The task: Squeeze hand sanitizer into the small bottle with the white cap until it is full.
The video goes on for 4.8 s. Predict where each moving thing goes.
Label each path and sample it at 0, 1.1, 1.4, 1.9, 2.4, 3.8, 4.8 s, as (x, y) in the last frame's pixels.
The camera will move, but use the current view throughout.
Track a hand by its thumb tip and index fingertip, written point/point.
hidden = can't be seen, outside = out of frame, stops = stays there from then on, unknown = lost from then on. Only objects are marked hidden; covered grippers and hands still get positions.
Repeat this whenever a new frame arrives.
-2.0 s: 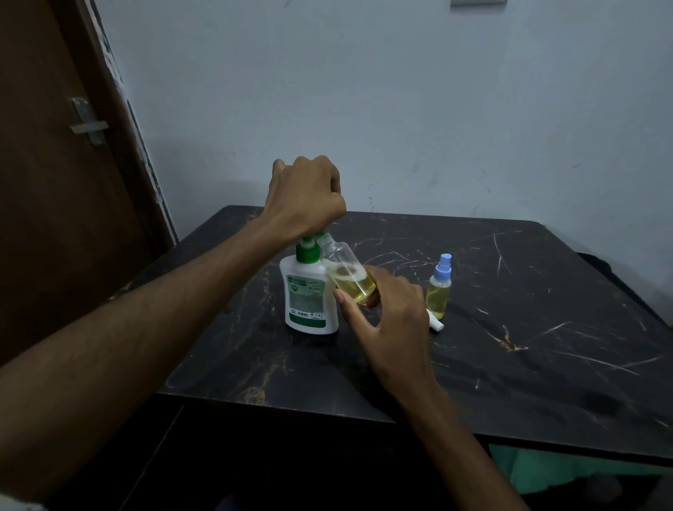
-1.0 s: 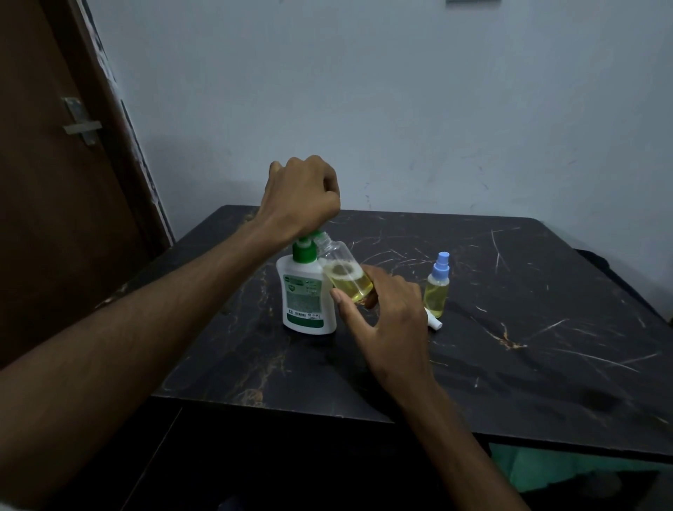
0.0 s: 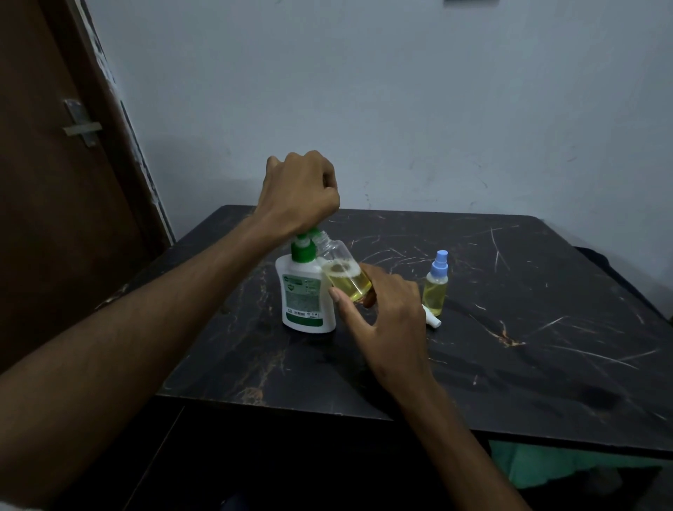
left hand: (325, 192)/(334, 196) (311, 193)/(328, 204) (310, 196)/(323, 207) (310, 190)/(325, 202) (311, 189)/(326, 200) (312, 187)/(326, 199) (311, 195)/(326, 205)

